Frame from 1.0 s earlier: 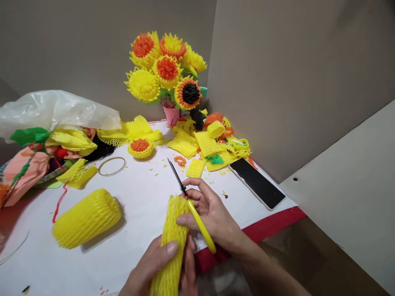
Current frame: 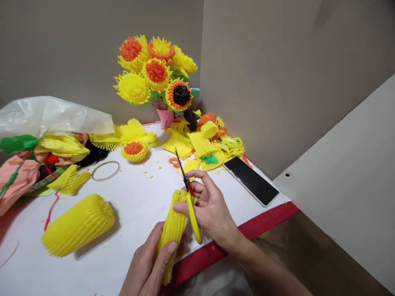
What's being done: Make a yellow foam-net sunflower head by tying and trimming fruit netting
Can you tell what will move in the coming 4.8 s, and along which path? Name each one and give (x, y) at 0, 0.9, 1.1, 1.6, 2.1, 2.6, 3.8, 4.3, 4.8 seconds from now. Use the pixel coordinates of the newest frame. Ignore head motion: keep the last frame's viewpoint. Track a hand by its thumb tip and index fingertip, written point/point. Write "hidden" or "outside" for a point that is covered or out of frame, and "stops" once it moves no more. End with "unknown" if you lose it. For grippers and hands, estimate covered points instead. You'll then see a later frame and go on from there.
scissors with yellow and red handles: (189, 196) (201, 226) (197, 224) (196, 219) (198, 214) (202, 214) (208, 209) (207, 206) (203, 174)
yellow foam net sleeve: (173, 230) (148, 224) (149, 225) (152, 220) (155, 218) (155, 220) (171, 214) (168, 220) (146, 229)
left hand: (180, 232)/(180, 227) (155, 215)/(159, 212) (157, 213)/(159, 209) (161, 209)/(165, 208) (166, 207)/(170, 205) (168, 206)/(171, 209) (183, 203)/(183, 210) (182, 204)/(184, 211) (155, 223)/(161, 195)
right hand: (171, 213)/(185, 178) (200, 267)/(184, 213) (193, 267)/(180, 216) (187, 247)/(180, 212) (191, 236)/(182, 215) (194, 223)/(193, 223) (194, 235)/(196, 213) (193, 212)/(199, 211) (212, 183)/(205, 173)

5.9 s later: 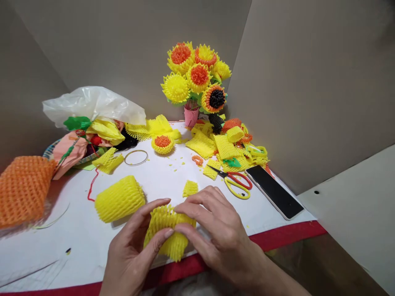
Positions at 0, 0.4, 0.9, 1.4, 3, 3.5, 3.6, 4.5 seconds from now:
yellow foam net sleeve: (169, 232) (168, 243) (174, 229) (166, 233) (174, 202) (185, 204) (185, 207) (177, 236)
rolled yellow foam net bundle: (120, 199) (120, 199) (120, 199) (120, 199) (131, 198) (130, 211) (131, 211) (146, 249)
left hand: (170, 221)/(165, 203) (165, 214)/(162, 202) unknown
right hand: (178, 226)/(177, 212) (175, 236)/(184, 222) (191, 229)/(193, 225) (198, 241)/(184, 232) (190, 210)/(190, 217) (180, 216)/(178, 224) (180, 220)/(179, 228) (177, 265)/(173, 243)

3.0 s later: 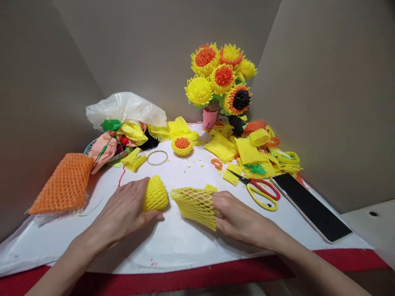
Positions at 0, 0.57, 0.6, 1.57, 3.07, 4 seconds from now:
yellow foam net sleeve: (196, 206) (212, 210) (213, 215) (201, 242) (215, 223) (227, 249)
rolled yellow foam net bundle: (153, 196) (156, 209) (157, 209) (172, 254) (191, 229) (199, 265)
left hand: (162, 211)/(152, 187) (160, 220)/(163, 197) (160, 221)/(165, 197) (180, 257)/(206, 221) (179, 198)/(184, 176) (179, 208)/(190, 207)
right hand: (212, 216)/(213, 223) (208, 223)/(206, 231) (209, 228)/(207, 236) (202, 273)/(198, 248) (204, 247)/(193, 225) (223, 265)/(202, 246)

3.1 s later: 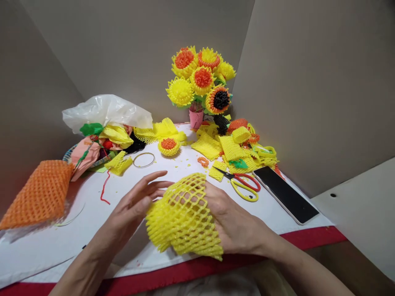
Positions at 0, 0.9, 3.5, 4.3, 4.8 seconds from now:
yellow foam net sleeve: (193, 216) (201, 238) (192, 211) (194, 204) (194, 199)
rolled yellow foam net bundle: (167, 224) (168, 254) (179, 201) (192, 196) (195, 193)
left hand: (159, 197)/(167, 175) (160, 206)/(170, 204) (160, 214)/(154, 215) (163, 211)/(151, 199) (170, 213)/(161, 200)
right hand: (182, 240)/(171, 220) (195, 252)/(172, 236) (195, 228)/(194, 220) (205, 218)/(213, 204) (202, 215)/(214, 189)

